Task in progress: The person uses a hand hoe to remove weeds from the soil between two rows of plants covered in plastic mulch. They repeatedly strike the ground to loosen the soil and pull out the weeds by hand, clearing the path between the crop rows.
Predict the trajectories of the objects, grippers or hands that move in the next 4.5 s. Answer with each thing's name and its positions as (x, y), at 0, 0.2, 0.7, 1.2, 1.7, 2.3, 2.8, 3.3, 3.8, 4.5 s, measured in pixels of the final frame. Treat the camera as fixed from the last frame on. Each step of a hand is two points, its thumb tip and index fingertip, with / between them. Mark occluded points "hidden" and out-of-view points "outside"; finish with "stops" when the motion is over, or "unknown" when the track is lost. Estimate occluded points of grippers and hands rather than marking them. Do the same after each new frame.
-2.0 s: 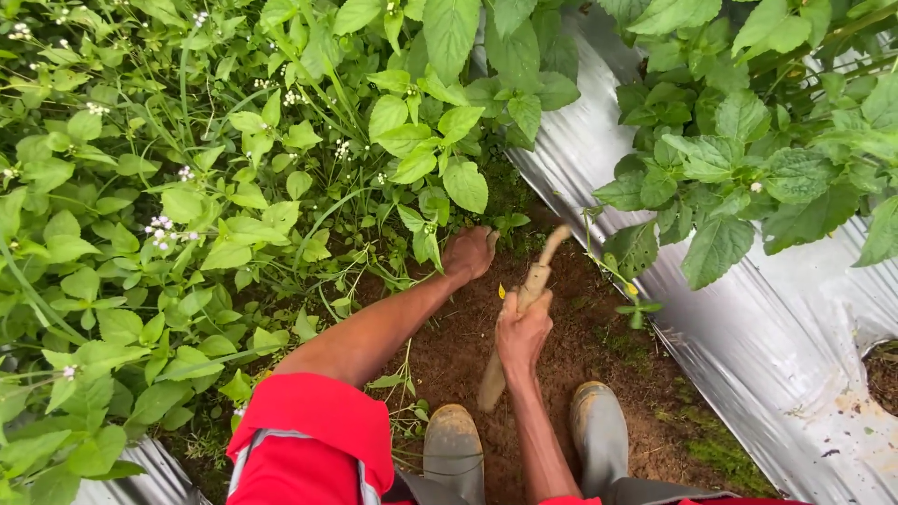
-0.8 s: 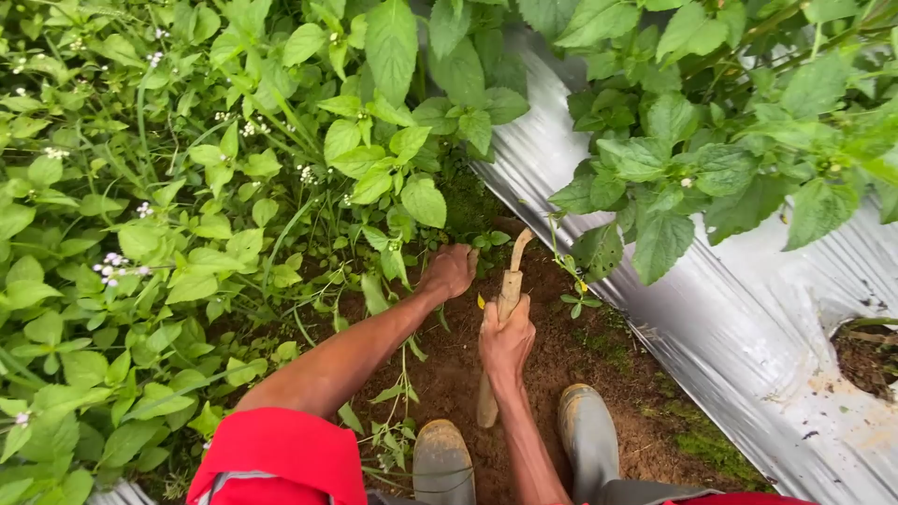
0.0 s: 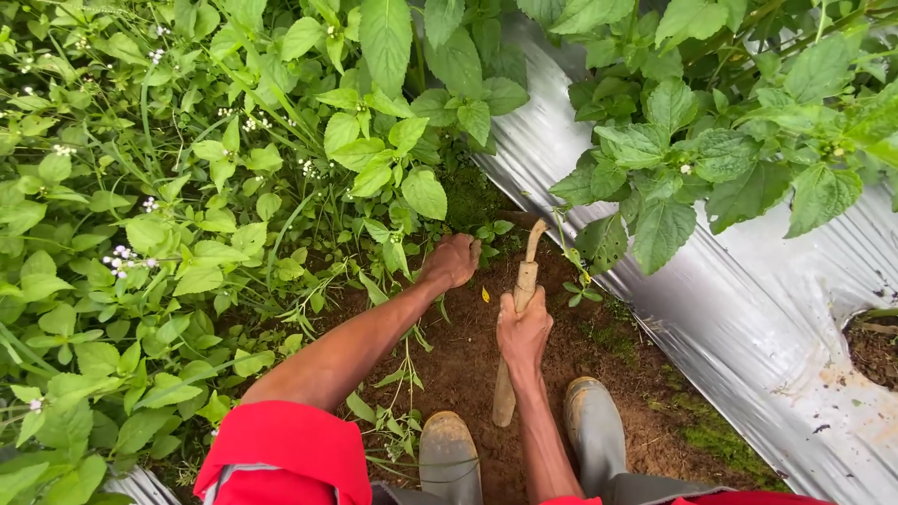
wooden-handled hand hoe: (525, 285) (532, 284) (522, 284) (535, 287) (526, 280) (519, 279) (521, 285) (536, 280) (540, 281) (548, 289)
left hand: (477, 249)/(469, 243) (476, 248)/(468, 240) (473, 251)/(465, 244) (473, 252)/(465, 253) (472, 248)/(464, 248) (467, 257)/(461, 259) (464, 259)/(451, 263) (473, 245)/(454, 257) (473, 251)/(464, 264) (475, 259)/(467, 268)

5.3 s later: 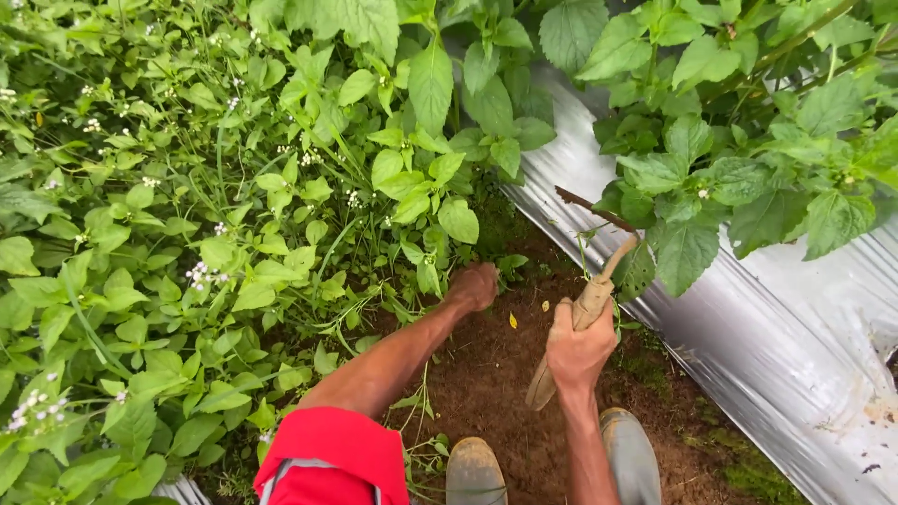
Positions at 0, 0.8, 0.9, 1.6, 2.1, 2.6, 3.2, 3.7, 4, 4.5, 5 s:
wooden-handled hand hoe: (591, 300) (591, 294) (586, 294) (558, 323) (555, 322) (552, 327) (557, 337) (560, 339) (569, 333) (583, 339) (570, 347)
small broadleaf weed clump: (508, 265) (508, 265) (508, 265) (498, 232) (515, 259) (483, 371) (497, 345) stops
left hand: (499, 290)/(493, 287) (493, 269)/(479, 270) (487, 272)/(477, 262) (490, 241)/(477, 240) (515, 276)/(502, 265) (479, 379)/(461, 379) (512, 307)/(516, 268) (505, 308)/(520, 273) (502, 312)/(518, 278) (499, 315)/(512, 284) (504, 324)/(508, 299)
right hand: (567, 302)/(570, 302) (568, 302)/(570, 302) (565, 306)/(566, 305) (541, 333)/(544, 338) (541, 327)/(537, 331) (535, 325)/(534, 332) (542, 342)/(543, 345) (545, 349)/(546, 350) (554, 340)/(558, 343) (563, 345)/(566, 347) (551, 346)/(552, 353)

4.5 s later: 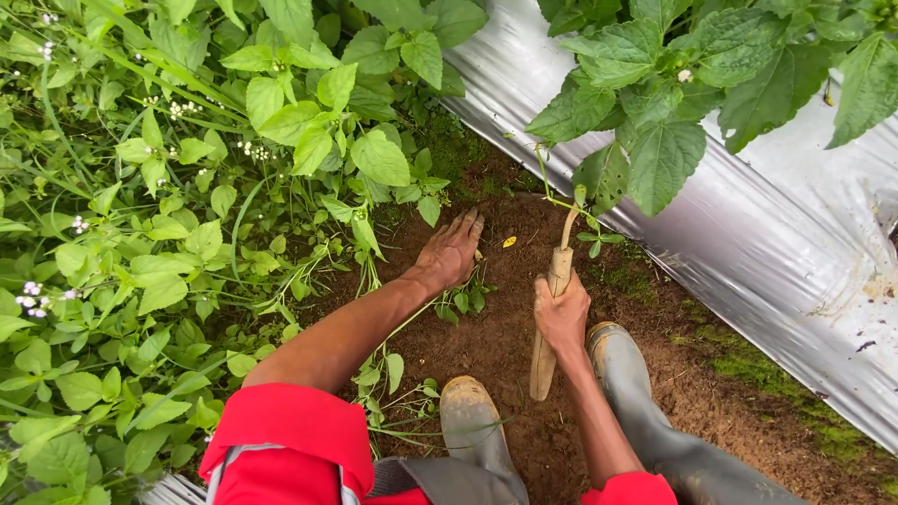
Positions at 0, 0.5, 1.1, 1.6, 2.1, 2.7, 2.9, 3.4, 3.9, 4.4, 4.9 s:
wooden-handled hand hoe: (558, 272) (545, 284) (545, 283) (499, 304) (471, 250) (477, 240) (477, 250) (504, 242) (498, 267) (498, 259) (514, 258)
small broadleaf weed clump: (464, 299) (464, 299) (464, 299) (412, 286) (419, 306) stops
left hand: (467, 260)/(476, 224) (474, 270)/(474, 240) (489, 270)/(510, 243) (433, 310)/(440, 300) (427, 274)/(428, 233) (433, 251)/(441, 232) (441, 235)/(445, 216) (441, 235)/(438, 217) (452, 235)/(440, 228) (434, 245)/(444, 229) (464, 262)/(472, 236)
right hand: (539, 282)/(542, 283) (525, 286)/(527, 294) (522, 284)/(520, 290) (480, 304)/(482, 315) (460, 255)/(460, 259) (466, 245)/(471, 246) (465, 261)/(469, 261) (487, 247)/(490, 252) (485, 273)/(485, 277) (490, 267)/(493, 267) (501, 267)/(505, 264)

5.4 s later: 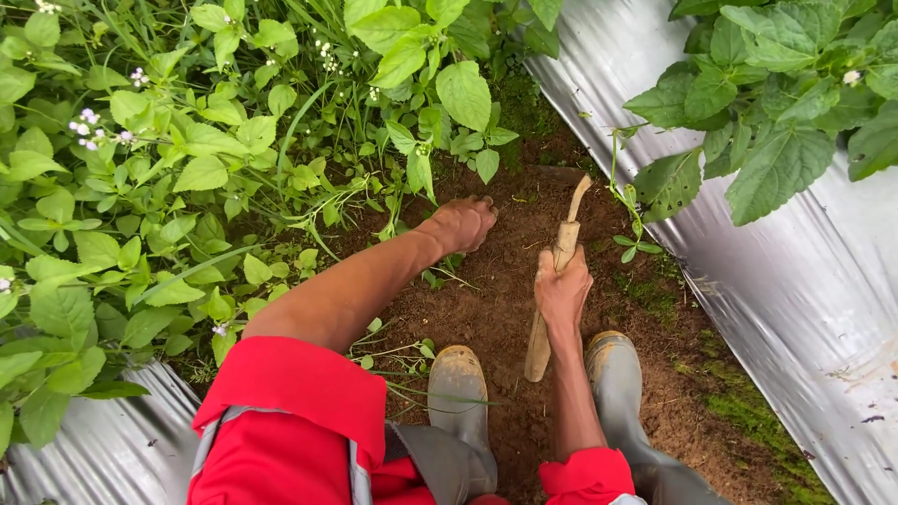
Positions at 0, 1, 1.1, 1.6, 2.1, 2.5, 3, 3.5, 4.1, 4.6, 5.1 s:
wooden-handled hand hoe: (564, 248) (515, 279) (515, 274) (511, 256) (544, 200) (525, 207) (498, 255) (501, 223) (479, 237) (494, 226) (468, 240)
thin-stemmed weed bunch: hidden hidden hidden hidden hidden hidden hidden hidden (353, 224) (353, 224) (320, 206)
left hand: (491, 228)/(500, 195) (465, 237)/(469, 242) (456, 238)/(452, 250) (481, 223)/(496, 204) (441, 203)/(425, 175) (433, 198)/(442, 194) (444, 199)/(444, 198) (446, 258)/(462, 236) (449, 275)/(459, 249) (438, 243)/(436, 208) (402, 227)/(395, 214)
right hand: (549, 255)/(550, 257) (503, 269)/(506, 284) (502, 260)/(504, 278) (498, 245)/(499, 261) (519, 198)/(524, 200) (507, 204)/(507, 209) (487, 240)/(484, 255) (492, 206)/(489, 223) (471, 219)/(469, 237) (485, 204)/(479, 222) (469, 216)/(463, 232)

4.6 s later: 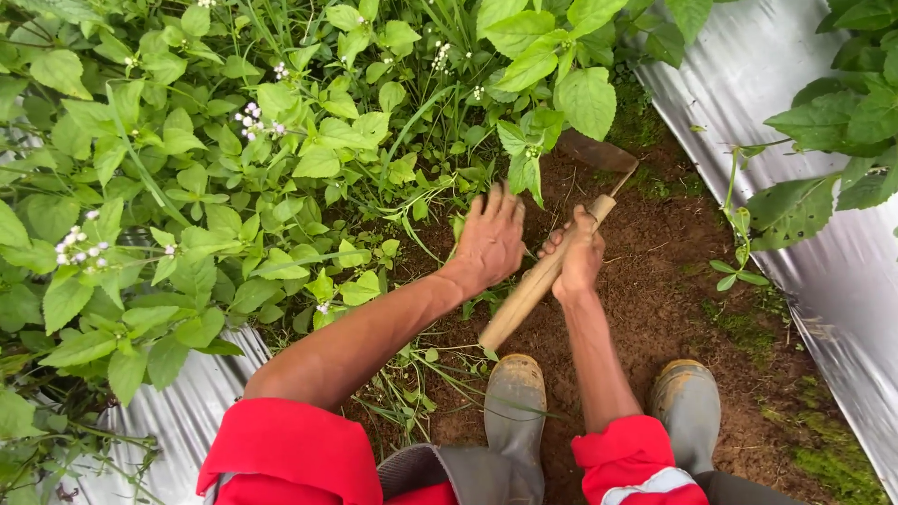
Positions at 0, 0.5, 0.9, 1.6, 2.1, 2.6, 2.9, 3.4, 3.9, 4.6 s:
wooden-handled hand hoe: (578, 233) (549, 245) (552, 249) (515, 259) (525, 251) (551, 248) (529, 258) (554, 244) (560, 250) (530, 254)
thin-stemmed weed bunch: (452, 203) (435, 195) (431, 197) (431, 201) (443, 206) (464, 217) (467, 221) (471, 219) (471, 223) (470, 246)
left hand: (517, 244)/(518, 209) (482, 225)/(476, 211) (479, 224)/(477, 219) (445, 216)/(446, 234) (454, 232)/(454, 236) (484, 224)/(483, 223) (488, 222)/(484, 221) (492, 222)/(494, 235) (487, 223)/(493, 243) (476, 226)/(483, 246)
right hand: (572, 209)/(562, 228) (553, 220)/(544, 235) (553, 223)/(544, 237) (505, 236)/(503, 253) (520, 232)/(515, 246) (547, 222)/(538, 233) (524, 235)/(520, 249) (552, 222)/(544, 235) (551, 228)/(542, 239) (521, 242)/(516, 251)

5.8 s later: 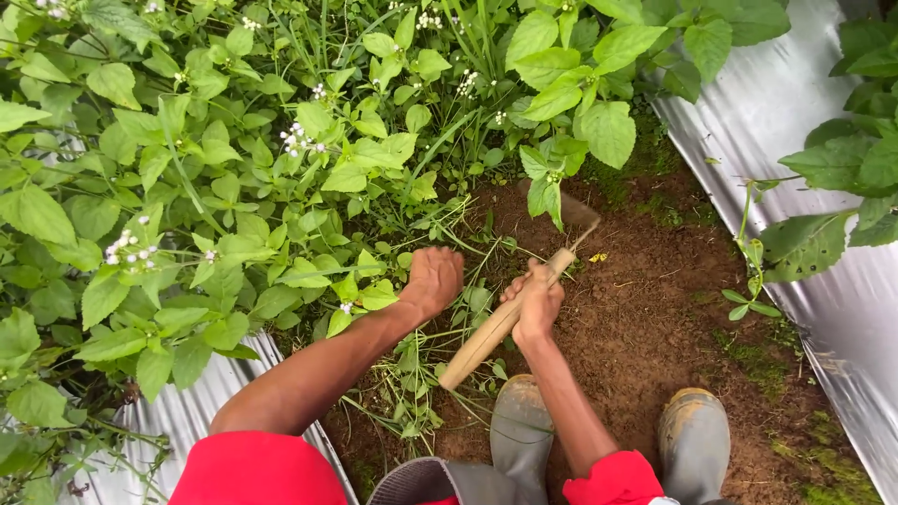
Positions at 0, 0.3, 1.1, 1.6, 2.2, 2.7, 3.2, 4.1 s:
wooden-handled hand hoe: (539, 282) (501, 291) (525, 277) (531, 271) (524, 276) (516, 269) (500, 279) (505, 275)
left hand: (440, 276)/(441, 280) (448, 243)/(467, 216) (452, 231)/(465, 213) (401, 219)/(411, 226) (418, 221)/(421, 228) (436, 238)/(440, 246) (426, 241)/(429, 249) (429, 240)/(432, 256)
right hand: (534, 258)/(529, 273) (490, 276)/(489, 288) (517, 250)/(512, 265) (538, 244)/(527, 259) (523, 248)/(514, 261) (511, 242)/(504, 256) (494, 253)/(489, 268) (504, 251)/(498, 268)

